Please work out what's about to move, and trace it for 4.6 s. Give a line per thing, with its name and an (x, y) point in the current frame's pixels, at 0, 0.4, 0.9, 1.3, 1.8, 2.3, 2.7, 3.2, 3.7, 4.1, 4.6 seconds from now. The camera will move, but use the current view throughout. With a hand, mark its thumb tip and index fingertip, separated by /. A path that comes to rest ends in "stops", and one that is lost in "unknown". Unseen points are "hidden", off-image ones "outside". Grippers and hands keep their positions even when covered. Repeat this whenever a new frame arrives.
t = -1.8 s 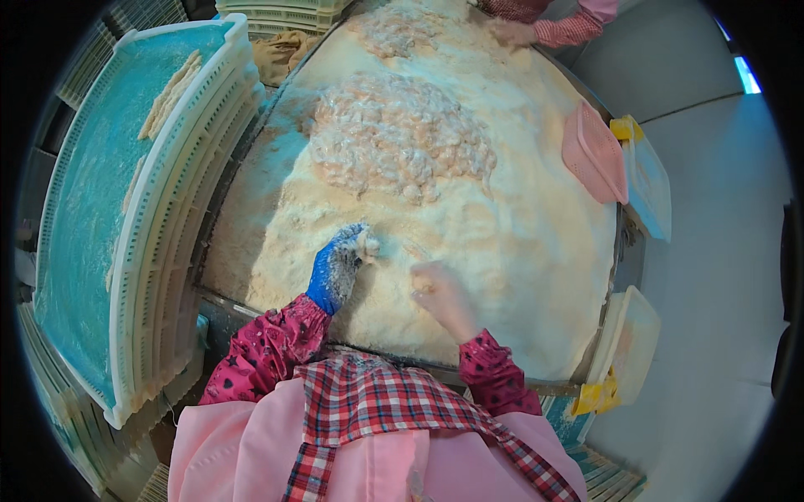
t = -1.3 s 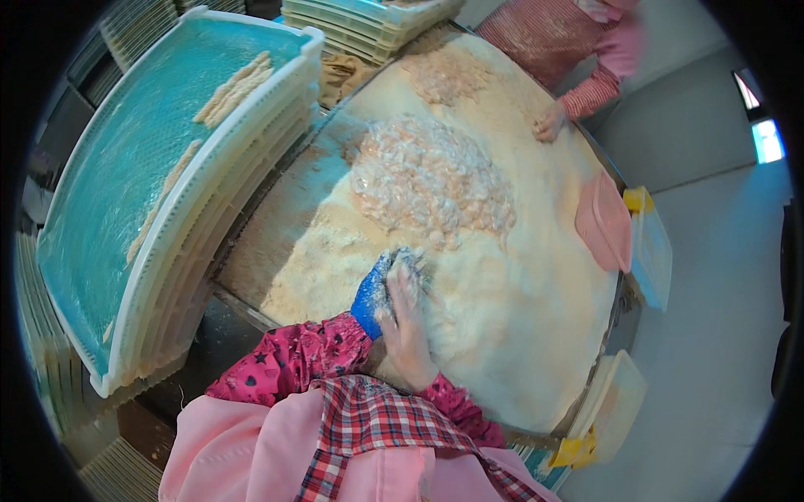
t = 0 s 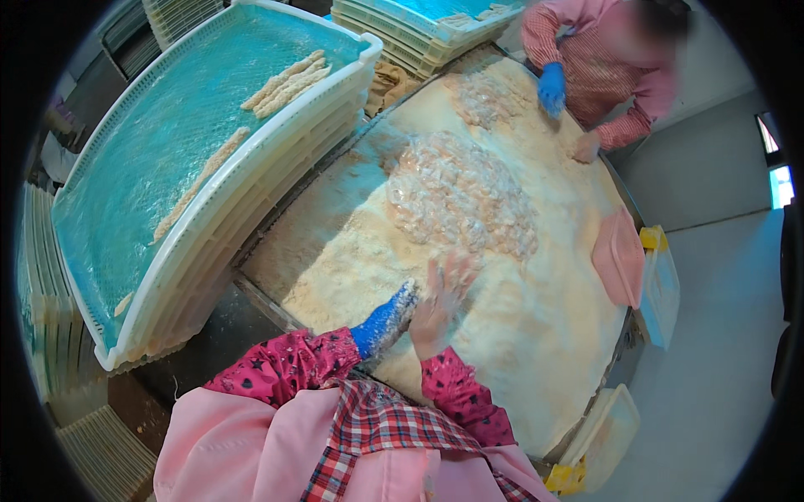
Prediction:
flour-coated meat strip: (339, 269) (305, 255) (256, 234) (245, 222) (265, 230) (283, 236) (295, 241) (311, 256) (320, 267) (405, 291) hidden
left hand: (407, 285)/(418, 260) (396, 270)/(412, 270) (253, 206)/(269, 202) (237, 195)/(258, 190) (360, 257)/(371, 244) (345, 272)/(357, 258) (304, 254)/(310, 240) (318, 269)/(319, 251) (312, 244)/(333, 233) (413, 276)/(420, 243) (427, 291)/(441, 259)
right hand: (411, 297)/(410, 263) (426, 302)/(423, 265) (342, 238)/(337, 229) (300, 234)/(291, 225) (396, 328)/(388, 319) (420, 281)/(416, 275) (331, 196)/(331, 183) (378, 277)/(371, 270) (349, 304)/(345, 291) (409, 299)/(426, 258) (418, 345)/(462, 279)

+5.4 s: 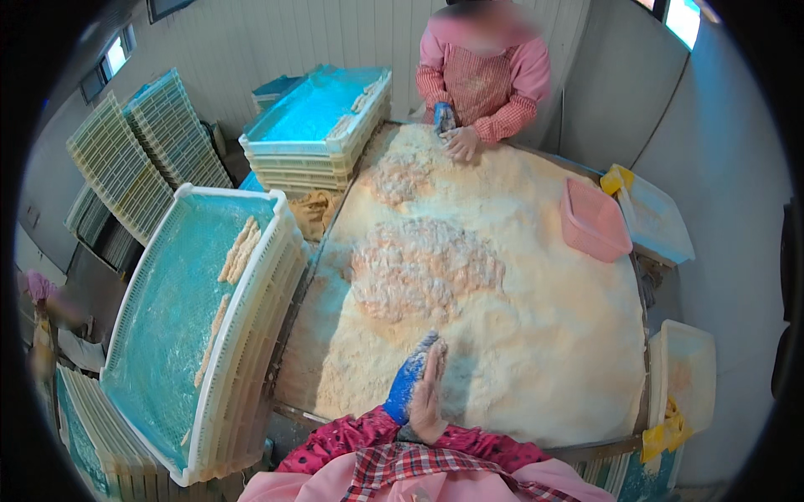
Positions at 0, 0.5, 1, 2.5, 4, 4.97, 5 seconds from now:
left hand: (423, 363)/(427, 339) (411, 369)/(414, 341) (399, 363)/(400, 334) (192, 393)/(193, 373) (471, 370)/(475, 352) (453, 350)/(459, 343) (451, 346)/(457, 347)

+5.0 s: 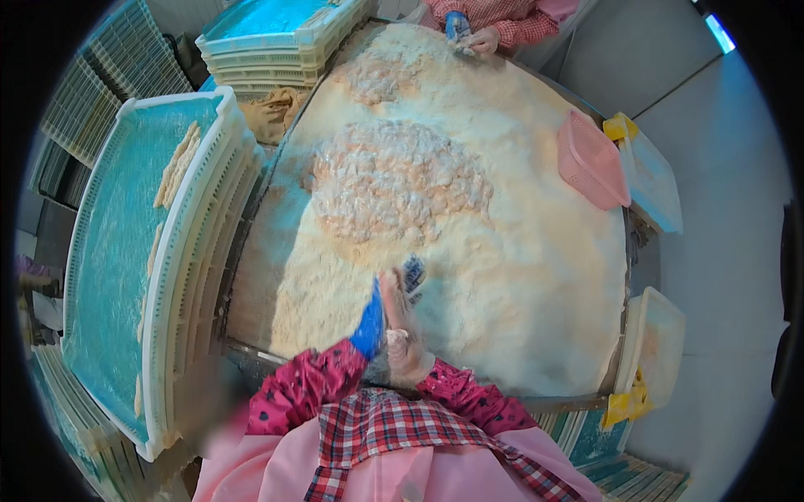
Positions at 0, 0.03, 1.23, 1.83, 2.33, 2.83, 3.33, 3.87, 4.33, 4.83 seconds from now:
flour-coated meat strip: hidden hidden hidden (436, 289) (435, 283) (420, 279) (380, 264) (307, 235) (148, 264) (148, 264)
left hand: (383, 286)/(392, 275) (380, 281)/(390, 279) (164, 164)/(183, 156) (266, 183)/(270, 152) (410, 302)/(410, 280) (400, 304)/(402, 280) (399, 292)/(404, 276) (258, 218)/(293, 201) (116, 269)/(128, 254) (382, 327)/(382, 284)
right hand: (380, 334)/(383, 282) (394, 324)/(407, 277) (504, 226)/(507, 223) (484, 301)/(497, 286) (458, 284)/(469, 267) (444, 290)/(449, 268) (404, 290)/(419, 249) (444, 214)/(447, 205) (456, 206)/(460, 197) (448, 295)/(449, 279)

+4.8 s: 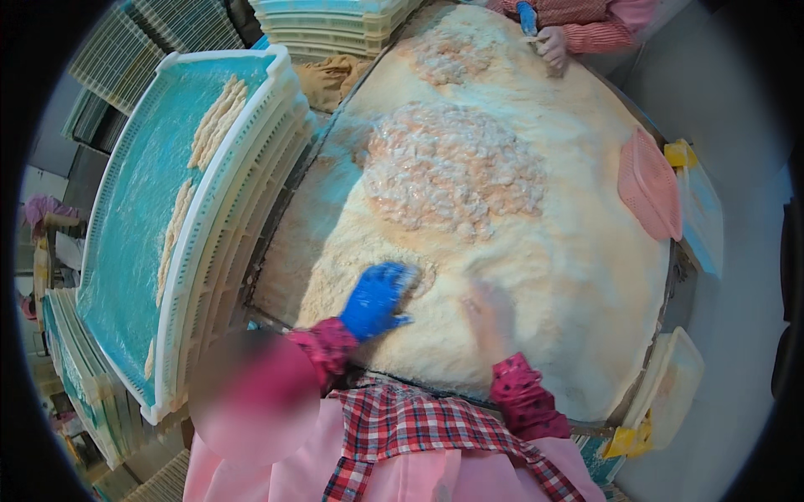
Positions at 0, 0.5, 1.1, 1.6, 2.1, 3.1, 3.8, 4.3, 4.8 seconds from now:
flour-coated meat strip: (423, 279) (423, 283) (272, 304) (117, 317) (145, 347) (145, 347) (145, 347) (145, 347) hidden
flour-coated meat strip: hidden hidden hidden hidden hidden (458, 285) (426, 280) (395, 275) (173, 235)
left hand: (410, 315)/(418, 271) (410, 268)/(430, 265) (399, 280)/(411, 250) (114, 292)/(136, 264) (126, 332)/(131, 309) (421, 319)/(436, 272) (445, 306)/(455, 289) (364, 242)/(400, 231) (139, 207)/(161, 199)
right hand: (481, 292)/(486, 276) (485, 279)/(493, 254) (413, 283)/(434, 232) (531, 189)/(537, 180) (505, 248)/(502, 240) (488, 307)/(496, 277) (454, 295)/(471, 263) (519, 187)/(526, 178) (512, 182)/(520, 174)

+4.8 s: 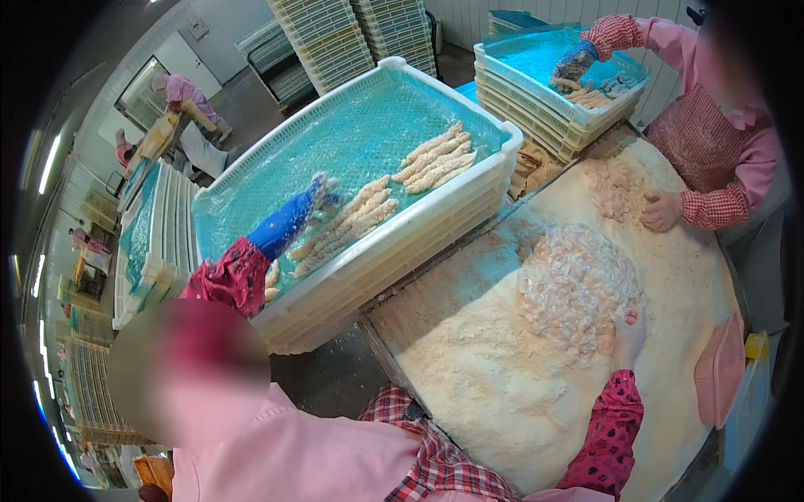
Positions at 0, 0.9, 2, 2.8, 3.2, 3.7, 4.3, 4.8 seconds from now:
flour-coated meat strip: hidden (533, 390) (515, 389) (419, 142) (437, 144) (437, 144) hidden hidden
flour-coated meat strip: hidden hidden hidden hidden (547, 387) (537, 387) (478, 349) (535, 397)
left hand: (326, 180)/(340, 184) (488, 396)/(511, 363) (518, 363)/(533, 367) (427, 116)/(429, 109) (491, 262)/(510, 239) (534, 391)/(545, 380) (486, 329)/(504, 330) (540, 373)/(562, 363)
right hand: (619, 318)/(628, 313) (544, 413)/(564, 399) (531, 384)/(558, 352) (596, 331)/(604, 328) (583, 414)/(597, 401) (579, 429)/(584, 417) (556, 400)/(562, 390) (528, 413)/(562, 381)

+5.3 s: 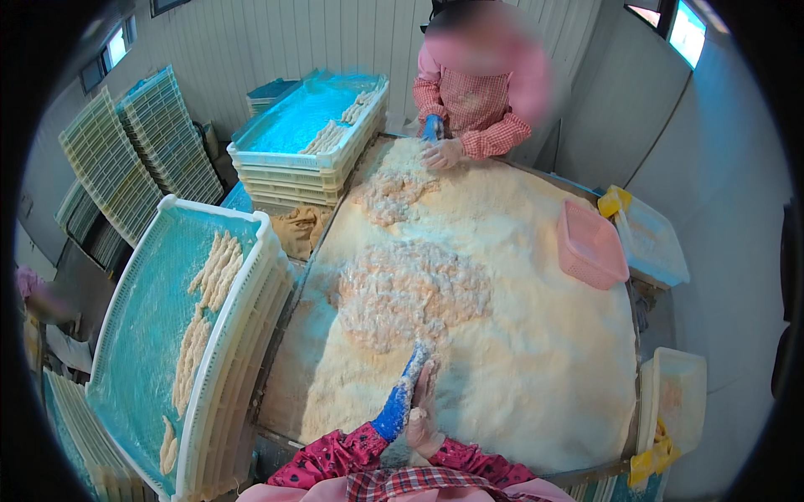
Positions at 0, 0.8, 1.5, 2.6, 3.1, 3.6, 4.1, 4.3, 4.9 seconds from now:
flour-coated meat strip: hidden hidden (345, 409) (147, 422) stops
flour-coated meat strip: hidden hidden hidden (420, 376) (407, 382) (365, 366) (394, 375) (388, 390) hidden
left hand: (422, 391)/(423, 359) (416, 406)/(419, 369) (314, 384)/(344, 375) (413, 397)/(423, 373) (403, 384)/(404, 369) (365, 378)/(374, 367) (394, 376)/(394, 374) (380, 371)/(389, 371) (405, 397)/(398, 366)
right hand: (419, 412)/(436, 363) (424, 421)/(438, 373) (443, 296)/(445, 284) (460, 317)/(463, 309) (466, 320)/(464, 307) (467, 383)/(472, 364) (450, 386)/(452, 364) (438, 394)/(431, 377) (412, 393)/(402, 363)

